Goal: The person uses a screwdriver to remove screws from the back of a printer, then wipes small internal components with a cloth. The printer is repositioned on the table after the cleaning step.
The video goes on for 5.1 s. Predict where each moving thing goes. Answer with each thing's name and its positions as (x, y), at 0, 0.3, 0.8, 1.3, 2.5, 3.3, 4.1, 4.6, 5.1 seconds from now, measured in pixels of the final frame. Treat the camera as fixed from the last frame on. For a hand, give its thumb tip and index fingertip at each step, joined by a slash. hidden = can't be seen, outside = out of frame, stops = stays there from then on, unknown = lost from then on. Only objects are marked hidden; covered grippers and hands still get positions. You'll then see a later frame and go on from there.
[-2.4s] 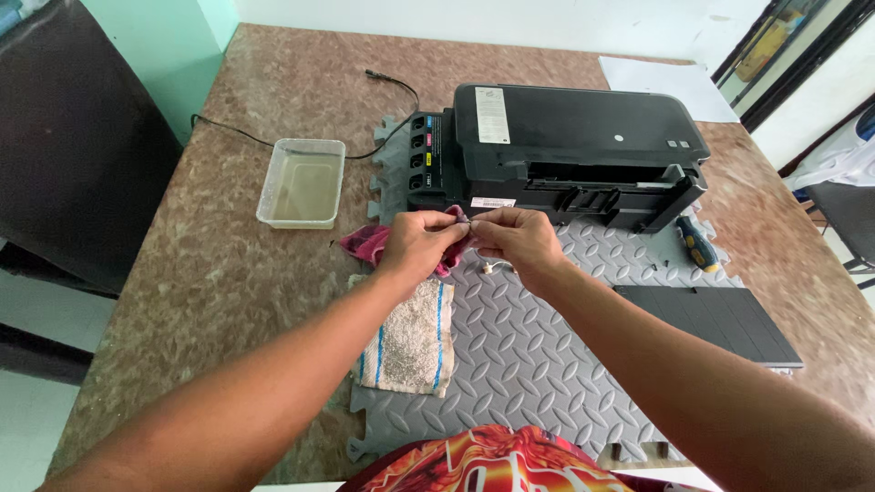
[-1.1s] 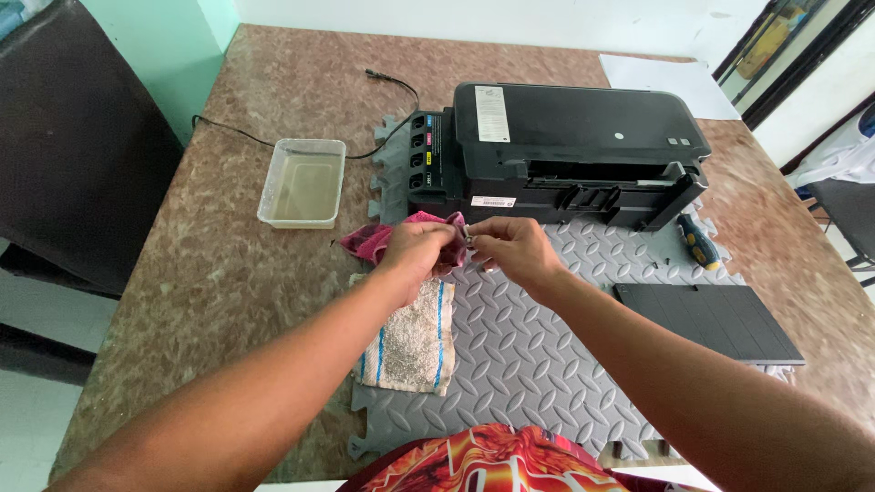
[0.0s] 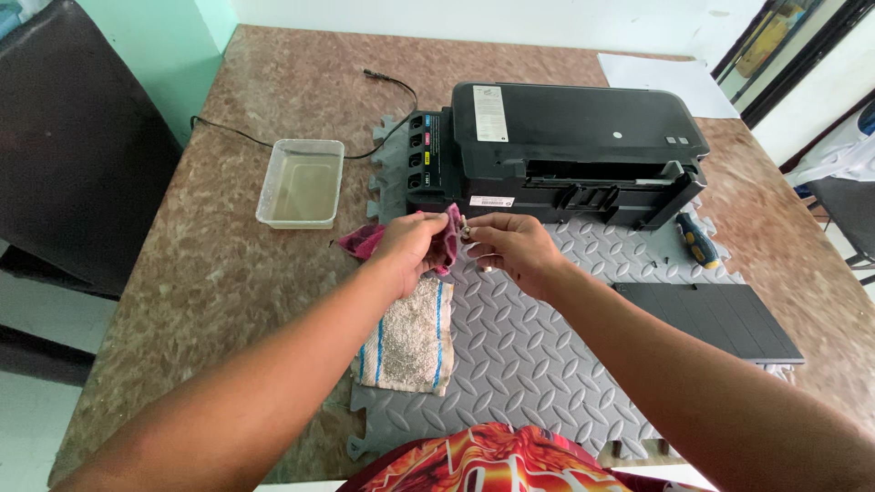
pink cloth: (390, 238) (379, 240) (379, 241) (424, 242) (375, 242) stops
left hand: (444, 215)/(451, 222) (460, 228)/(464, 223) (452, 226)/(452, 228) (433, 208)/(442, 213) (456, 226)/(452, 231) (456, 231)/(458, 233) (451, 235)/(453, 225) (455, 228)/(449, 222) (449, 228)/(447, 225)
right hand: (476, 230)/(465, 228) (475, 230)/(468, 229) (476, 211)/(467, 230) (475, 224)/(469, 222) (466, 235)/(473, 245) (467, 236)/(476, 247) (465, 234)/(475, 242) (464, 227)/(471, 234) (469, 220)/(466, 226)

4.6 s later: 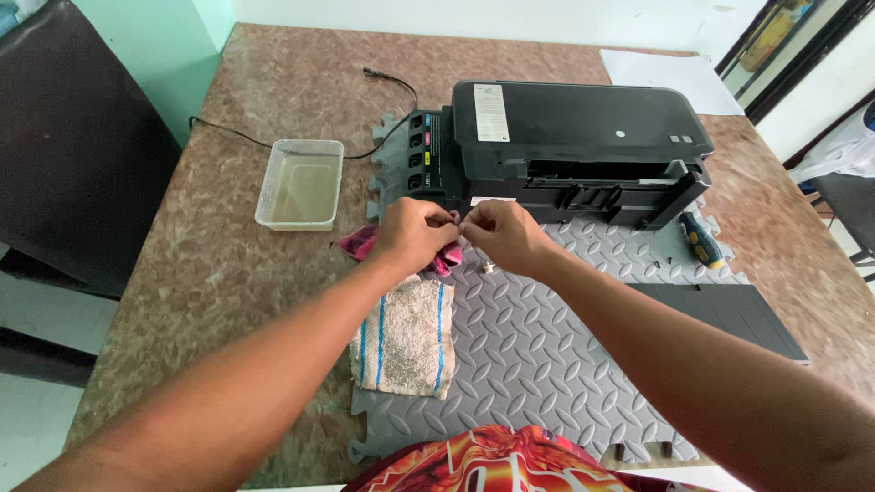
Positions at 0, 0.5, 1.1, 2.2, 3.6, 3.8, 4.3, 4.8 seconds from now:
pink cloth: (369, 243) (370, 245) (372, 245) (370, 244) (414, 244) (417, 243) (396, 241) (396, 241)
white double-ended ink tank plug: (459, 227) (465, 222) (462, 218) (460, 219) (510, 254) (511, 254) (506, 272) (501, 271)
left hand: (455, 230)/(449, 223) (449, 229)/(448, 226) (453, 229)/(452, 226) (452, 225)/(449, 228) (393, 233)/(386, 228) (395, 225)/(392, 221) (501, 289)/(500, 271) (496, 284)/(490, 273)
right hand: (464, 228)/(471, 235) (470, 221)/(466, 227) (460, 222)/(463, 230) (461, 226)/(457, 221) (524, 243)/(519, 248) (530, 248)/(523, 253) (526, 273)/(520, 277) (520, 265)/(518, 276)

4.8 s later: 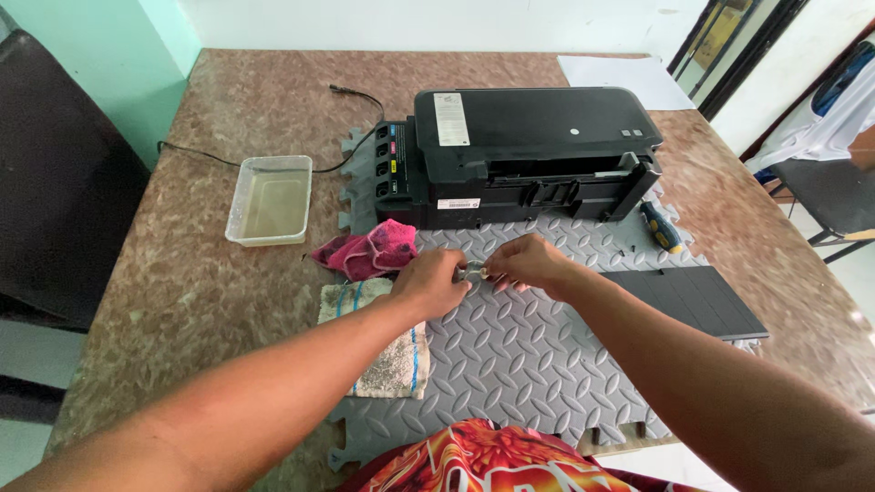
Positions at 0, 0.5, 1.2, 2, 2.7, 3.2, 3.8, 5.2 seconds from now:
black printer: (520, 153) (520, 153) (520, 153) (520, 153) (520, 153) (502, 128) (494, 125) (504, 123)
left hand: (466, 284)/(460, 273) (460, 285)/(456, 275) (455, 274)/(452, 259) (418, 221)/(419, 220) (392, 136)/(373, 152) (395, 85)/(364, 99) (430, 75)/(418, 86) (451, 105)/(448, 127)
right hand: (489, 264)/(489, 275) (488, 270)/(490, 281) (495, 266)/(499, 274) (517, 231)/(520, 238) (551, 153)/(532, 187) (541, 137)/(527, 183) (529, 128)/(526, 155) (560, 101)/(561, 138)

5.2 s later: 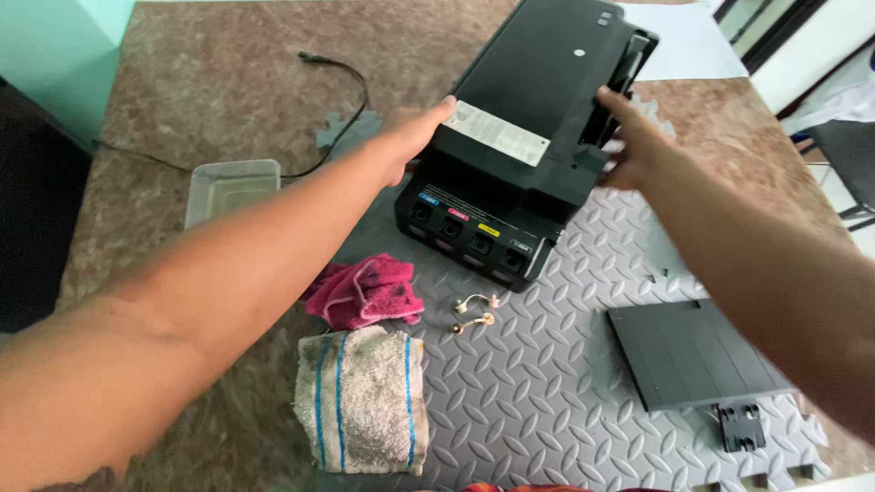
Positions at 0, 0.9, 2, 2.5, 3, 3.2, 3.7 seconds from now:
pink cloth: (366, 292) (366, 292) (366, 292) (366, 292) (359, 305) (344, 313) (338, 287)
black printer: (526, 130) (529, 119) (495, 126) (494, 136) (476, 178) stops
left hand: (456, 100)/(453, 121) (476, 105)/(473, 128) (445, 130)/(434, 156) (420, 146)/(411, 164) (347, 314)/(354, 273) (351, 281)/(345, 274) (310, 245)/(312, 240)
right hand: (601, 89)/(596, 130) (599, 118)/(581, 130) (561, 117)/(546, 137) (574, 135)/(562, 160) (402, 287)/(400, 273) (367, 341)/(378, 298) (382, 281)/(385, 279)

